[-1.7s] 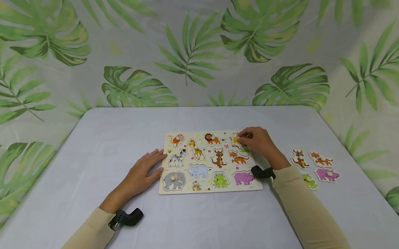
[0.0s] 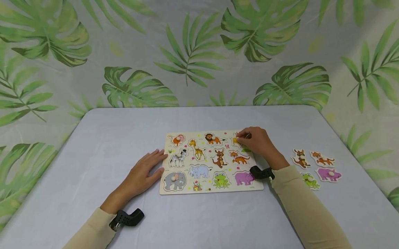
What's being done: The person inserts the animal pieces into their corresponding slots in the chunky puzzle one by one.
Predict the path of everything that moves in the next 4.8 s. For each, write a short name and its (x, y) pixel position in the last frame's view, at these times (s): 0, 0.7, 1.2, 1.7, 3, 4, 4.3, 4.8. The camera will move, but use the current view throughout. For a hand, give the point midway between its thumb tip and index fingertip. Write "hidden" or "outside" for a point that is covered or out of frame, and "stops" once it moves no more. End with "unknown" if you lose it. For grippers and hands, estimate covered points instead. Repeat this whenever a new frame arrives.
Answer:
right hand: (239, 139) (239, 139) (239, 138) (240, 135) (258, 138) (278, 139) (283, 139) (292, 141)

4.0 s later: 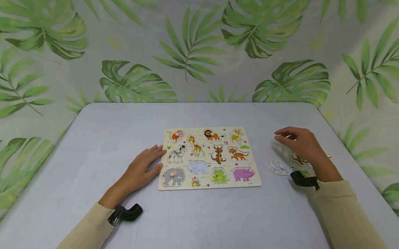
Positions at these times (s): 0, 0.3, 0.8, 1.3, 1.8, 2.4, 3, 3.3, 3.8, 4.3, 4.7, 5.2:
brown kangaroo puzzle piece: (299, 159) (299, 159) (299, 159) (299, 159) (299, 159) (300, 157) (300, 157) (300, 157) (299, 157) (297, 155) (290, 153) (285, 152)
right hand: (277, 136) (282, 136) (290, 138) (294, 142) (297, 145) (298, 150) (298, 153) (298, 154) (298, 154) (296, 151) (291, 151) (285, 149)

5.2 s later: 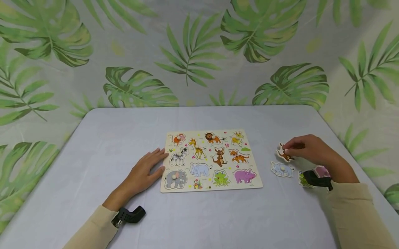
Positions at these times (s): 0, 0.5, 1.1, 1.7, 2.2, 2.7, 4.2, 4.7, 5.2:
brown kangaroo puzzle piece: (284, 153) (277, 149) (267, 149) (262, 149) (256, 149) (243, 144) (220, 156) stops
right hand: (286, 151) (279, 148) (269, 147) (264, 147) (257, 147) (244, 143) (225, 151) (222, 156) (221, 157)

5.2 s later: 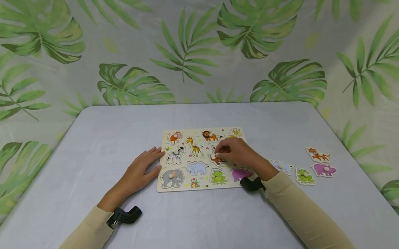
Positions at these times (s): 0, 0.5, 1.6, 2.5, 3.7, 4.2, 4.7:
right hand: (218, 155) (217, 154) (217, 153) (218, 152) (239, 141) (256, 140) (273, 139)

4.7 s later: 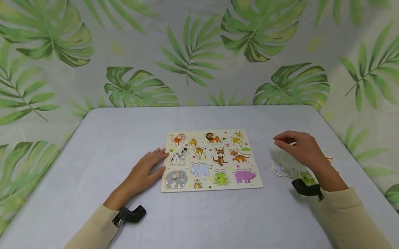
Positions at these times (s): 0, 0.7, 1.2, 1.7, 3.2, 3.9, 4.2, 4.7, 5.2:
orange tiger puzzle piece: (329, 159) (329, 159) (329, 159) (329, 159) (320, 157) (320, 158) (320, 157) (317, 152) (304, 148)
right hand: (275, 141) (288, 139) (300, 138) (307, 145) (321, 156) (321, 158) (321, 158) (317, 152) (305, 148)

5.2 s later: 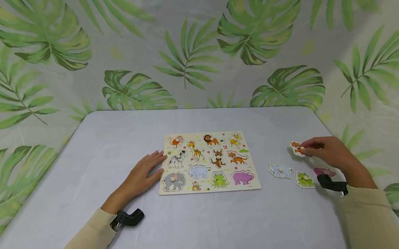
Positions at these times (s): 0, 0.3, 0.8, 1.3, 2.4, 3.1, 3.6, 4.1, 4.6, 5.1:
orange tiger puzzle piece: (300, 149) (291, 148) (280, 148) (272, 150) (261, 150) (244, 149) (242, 151) (241, 152) (240, 153) (238, 155)
right hand: (302, 149) (293, 149) (282, 148) (275, 150) (263, 151) (247, 147) (245, 149) (243, 151) (242, 152) (241, 154)

